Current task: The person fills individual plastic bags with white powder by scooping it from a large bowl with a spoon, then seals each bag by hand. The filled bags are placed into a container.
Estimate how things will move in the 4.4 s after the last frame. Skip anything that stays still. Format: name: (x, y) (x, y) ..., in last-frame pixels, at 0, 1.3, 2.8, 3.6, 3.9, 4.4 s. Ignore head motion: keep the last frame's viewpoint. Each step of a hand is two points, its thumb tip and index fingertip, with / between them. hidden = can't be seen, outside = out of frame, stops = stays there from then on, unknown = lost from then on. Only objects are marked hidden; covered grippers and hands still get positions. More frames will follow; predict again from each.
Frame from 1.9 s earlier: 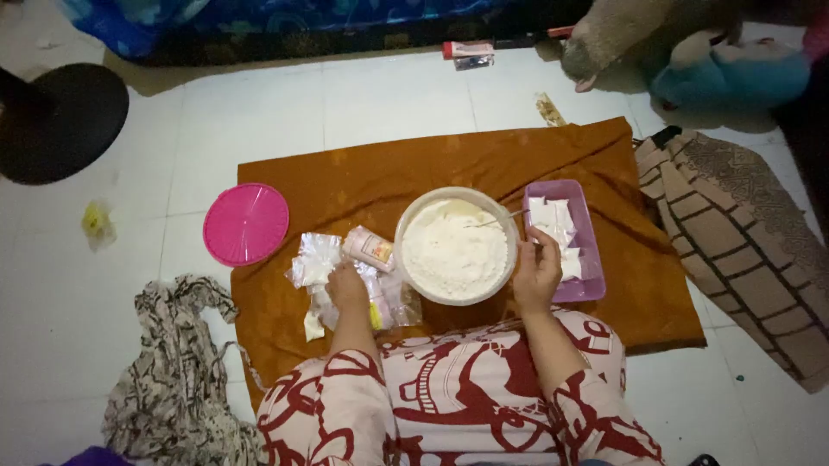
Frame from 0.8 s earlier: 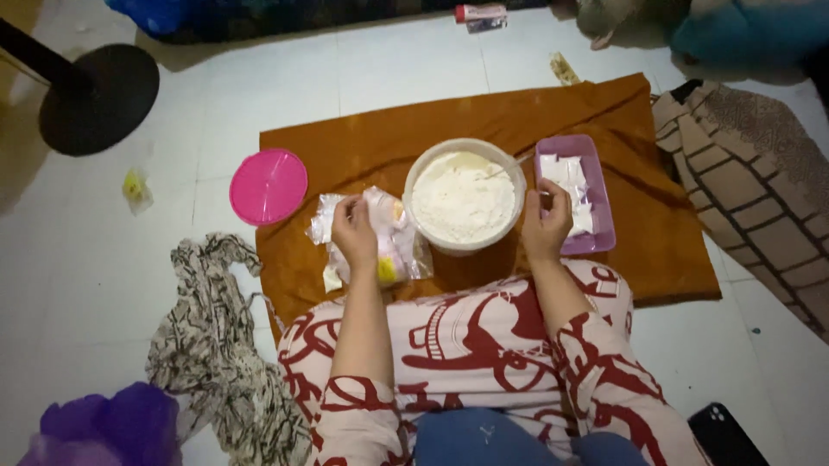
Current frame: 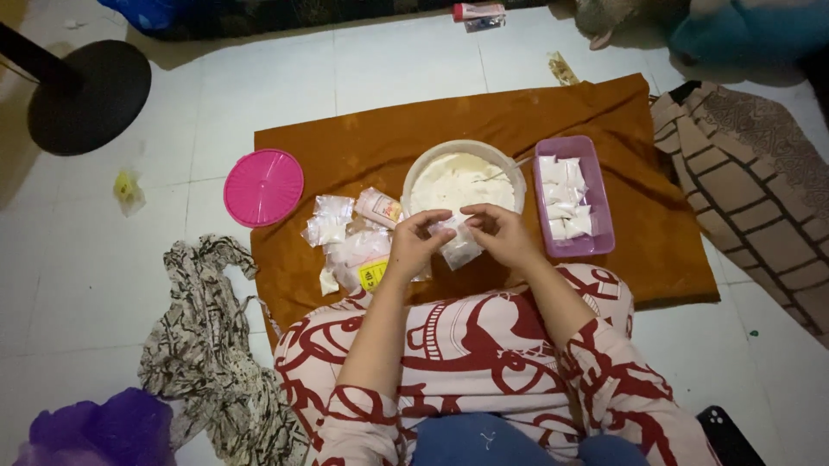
small clear plastic bag: (457, 243) (452, 236) (452, 227) (453, 234) (454, 235) (452, 228)
left hand: (458, 237)/(449, 215) (452, 230)/(436, 222) (461, 233)/(455, 200) (452, 223)/(449, 219) (452, 226)/(450, 220) (429, 217)/(432, 213)
right hand: (470, 235)/(464, 211) (465, 246)/(464, 223) (471, 225)/(471, 219) (463, 239)/(467, 228) (458, 240)/(462, 229) (473, 223)/(475, 226)

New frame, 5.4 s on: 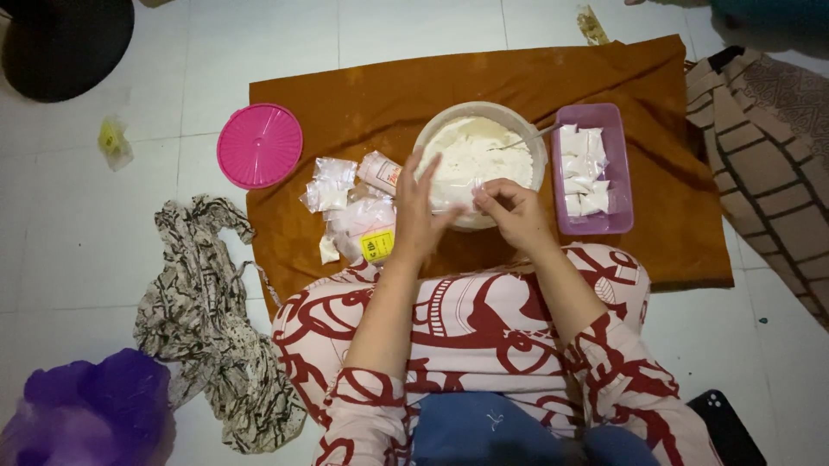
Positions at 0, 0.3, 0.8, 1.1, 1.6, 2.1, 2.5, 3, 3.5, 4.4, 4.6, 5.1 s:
small clear plastic bag: (456, 195) (464, 206) (470, 202) (473, 204) (473, 208) (472, 200) (438, 189) (447, 192) stops
metal spoon: (527, 137) (527, 137) (527, 137) (527, 137) (527, 137) (527, 137) (518, 138) (529, 143) (522, 164) (532, 169) stops
left hand: (466, 209)/(443, 158) (468, 225)/(470, 177) (474, 220)/(472, 178) (479, 220)/(477, 184) (482, 218)/(478, 189) (477, 214)/(470, 185) (463, 195)/(442, 170) (474, 197)/(453, 174) stops
right hand: (474, 197)/(477, 204) (472, 208)/(474, 210) (497, 193)/(476, 196) (489, 207)/(482, 201) (475, 214)/(481, 202) (497, 193)/(497, 183) (522, 136)/(527, 122) (578, 141)/(555, 151) (556, 187)/(545, 183) (602, 172)/(582, 171) stops

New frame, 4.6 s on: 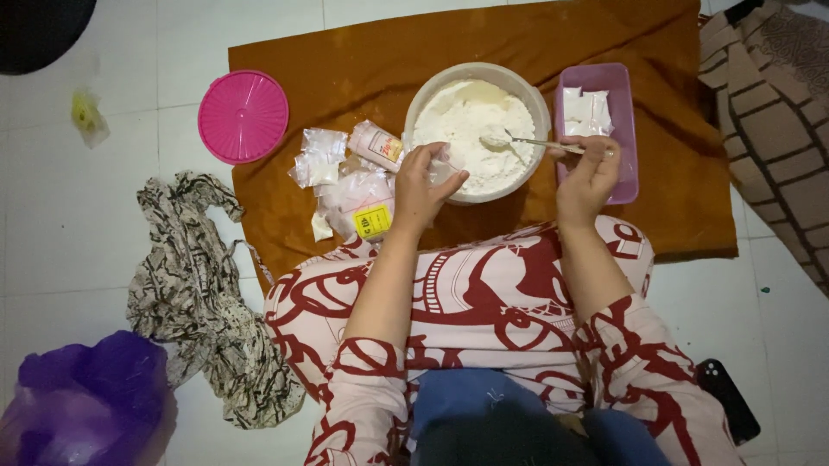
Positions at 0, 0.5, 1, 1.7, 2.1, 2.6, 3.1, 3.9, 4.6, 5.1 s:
metal spoon: (530, 141) (531, 143) (540, 124) (519, 123) (499, 129) (451, 162) (467, 152) (538, 140) (533, 155) (533, 144)
left hand: (468, 175)/(445, 149) (468, 177)/(444, 149) (470, 179)/(453, 146) (475, 176)/(457, 142) (475, 174)/(457, 141) (472, 164)/(442, 130) (467, 163)/(442, 132) (469, 169)/(448, 140) stops
right hand: (607, 141)/(588, 141) (605, 140)/(587, 141) (620, 85)/(600, 91) (583, 67)/(567, 80) (552, 78)/(540, 87) (486, 174)/(474, 164) (525, 163)/(501, 149) (611, 156)/(585, 150) (571, 145)/(553, 149) (582, 147)/(561, 148)

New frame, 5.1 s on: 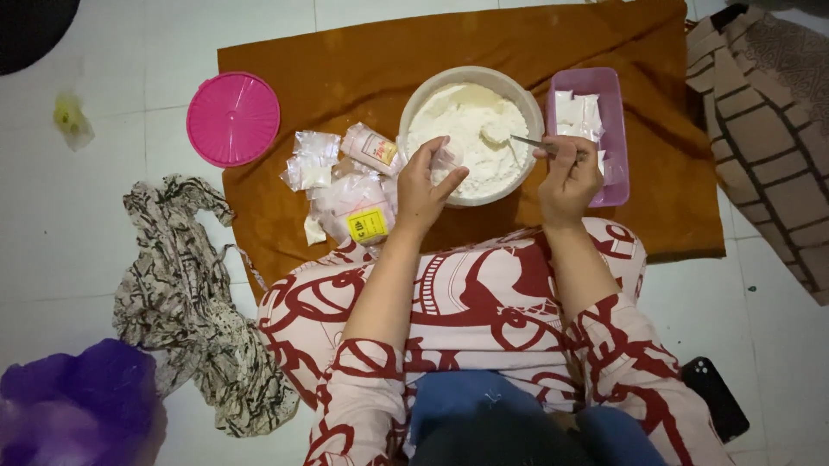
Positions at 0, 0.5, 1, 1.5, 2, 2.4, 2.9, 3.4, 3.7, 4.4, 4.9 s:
metal spoon: (525, 140) (523, 143) (533, 136) (527, 120) (513, 121) (479, 138) (464, 148) (523, 113) (516, 135) (517, 148) (522, 142)
right hand: (572, 142)/(552, 143) (568, 143)/(553, 143) (608, 132)/(589, 132) (613, 74)/(594, 82) (565, 71)/(554, 80) (506, 96)/(501, 104) (489, 140)/(481, 141) (610, 116)/(589, 111) (554, 147)/(539, 140) (547, 144)/(527, 146) (565, 143)/(546, 142)

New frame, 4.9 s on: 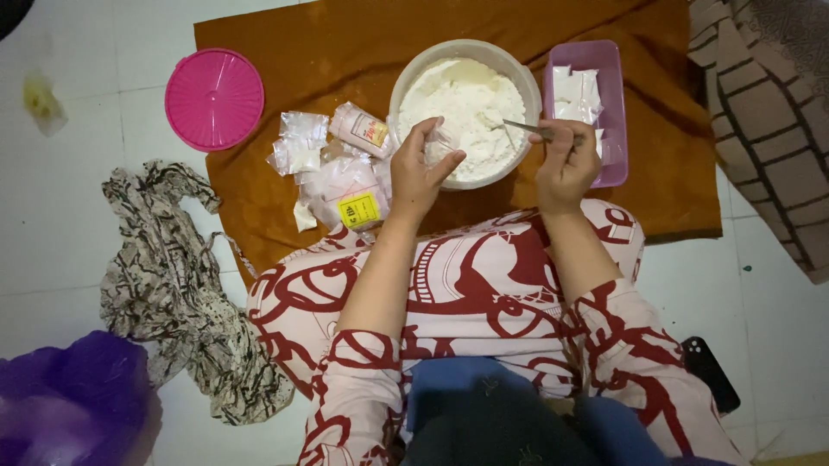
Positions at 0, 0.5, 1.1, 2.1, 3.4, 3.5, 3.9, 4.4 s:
metal spoon: (522, 126) (525, 120) (529, 115) (530, 115) (507, 113) (499, 117) (452, 147) (453, 144)
right hand: (568, 127)/(547, 126) (576, 128)/(558, 125) (586, 118)/(570, 119) (606, 115)/(589, 117) (563, 58)/(556, 64) (546, 63)/(541, 72) (465, 117)/(463, 131) (492, 123)/(482, 130)

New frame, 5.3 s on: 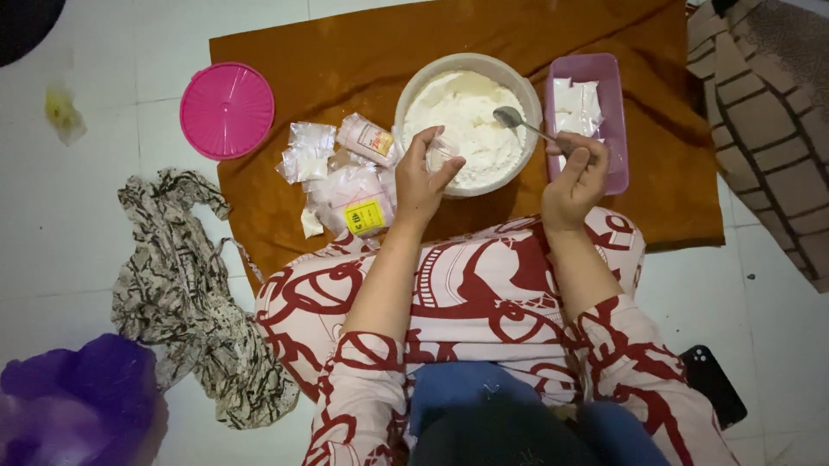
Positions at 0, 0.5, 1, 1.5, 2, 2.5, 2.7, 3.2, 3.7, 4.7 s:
metal spoon: (534, 129) (531, 129) (524, 150) (524, 138) (536, 129) (539, 130) (537, 133) (535, 135) (530, 115) (449, 145)
right hand: (588, 149)/(570, 139) (579, 149)/(565, 140) (558, 151)/(539, 149) (577, 150)/(560, 144) (594, 138)/(584, 137) (604, 138)/(594, 135) (607, 138)/(596, 136) (607, 139)/(594, 138) (618, 76)/(604, 75) (476, 123)/(477, 121)

